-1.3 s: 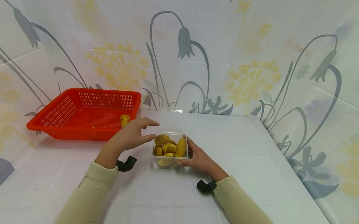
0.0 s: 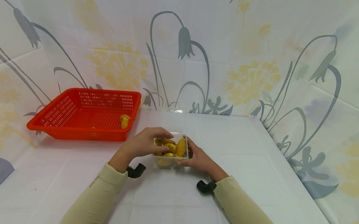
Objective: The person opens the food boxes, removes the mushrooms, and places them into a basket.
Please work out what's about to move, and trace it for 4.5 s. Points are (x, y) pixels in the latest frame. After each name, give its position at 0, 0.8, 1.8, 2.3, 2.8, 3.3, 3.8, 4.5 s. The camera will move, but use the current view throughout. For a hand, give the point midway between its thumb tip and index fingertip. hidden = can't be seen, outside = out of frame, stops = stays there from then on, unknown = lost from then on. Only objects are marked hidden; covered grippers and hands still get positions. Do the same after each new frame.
yellow mushroom: (171, 147) (170, 148) (170, 148) (170, 147) (169, 144) (166, 139) (158, 132) (144, 121)
left hand: (173, 144) (177, 149) (176, 149) (175, 146) (173, 139) (167, 132) (158, 124) (143, 112)

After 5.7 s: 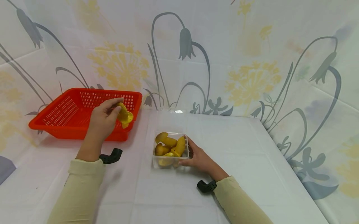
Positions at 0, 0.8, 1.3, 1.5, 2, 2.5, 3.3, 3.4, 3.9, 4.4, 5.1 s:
yellow mushroom: (125, 114) (120, 117) (121, 119) (120, 119) (119, 121) hidden hidden hidden (112, 125) stops
left hand: (125, 103) (122, 106) (124, 110) (124, 112) (124, 116) (125, 117) (135, 117) (136, 117) (145, 120) (152, 123) (161, 129)

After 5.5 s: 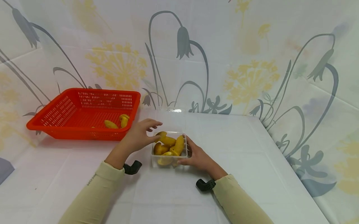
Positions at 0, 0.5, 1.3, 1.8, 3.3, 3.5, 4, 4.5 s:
yellow mushroom with brown cap: (165, 139) (165, 139) (165, 139) (166, 136) (148, 120) (145, 118) (134, 113) (125, 111)
left hand: (164, 131) (166, 135) (167, 136) (166, 134) (146, 118) (142, 116) (131, 111) (121, 108)

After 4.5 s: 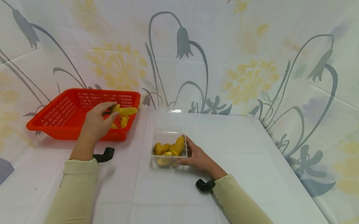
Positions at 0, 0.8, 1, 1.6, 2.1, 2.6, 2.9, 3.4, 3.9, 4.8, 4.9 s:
yellow mushroom with brown cap: (125, 111) (114, 116) (112, 118) (106, 122) (103, 124) stops
left hand: (120, 108) (110, 110) (108, 111) (105, 114) (103, 117) (104, 117) (107, 116) (113, 115) (120, 114) (140, 119) (142, 120)

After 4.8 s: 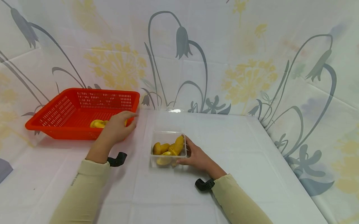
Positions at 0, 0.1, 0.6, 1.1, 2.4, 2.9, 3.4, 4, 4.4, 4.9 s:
yellow mushroom with thick stem: (165, 159) (165, 159) (165, 159) (165, 159) (165, 159) (165, 159) (165, 159) (165, 155) (165, 151) (165, 145)
left hand: (140, 119) (142, 120) (152, 125) (161, 133) (173, 154) (173, 156) (173, 154) (171, 149) (169, 143) (168, 136)

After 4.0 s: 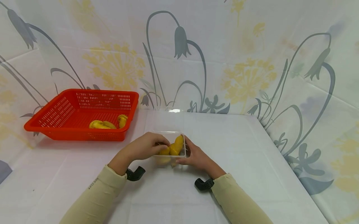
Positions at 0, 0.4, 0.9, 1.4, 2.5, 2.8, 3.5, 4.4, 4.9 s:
yellow mushroom with thick stem: (164, 155) (164, 151) (165, 145) (160, 139) (139, 120) (133, 116) (117, 109) (115, 115) (114, 122)
left hand: (170, 148) (169, 143) (167, 136) (160, 129) (135, 110) (126, 106) (108, 101) (109, 107) (113, 110)

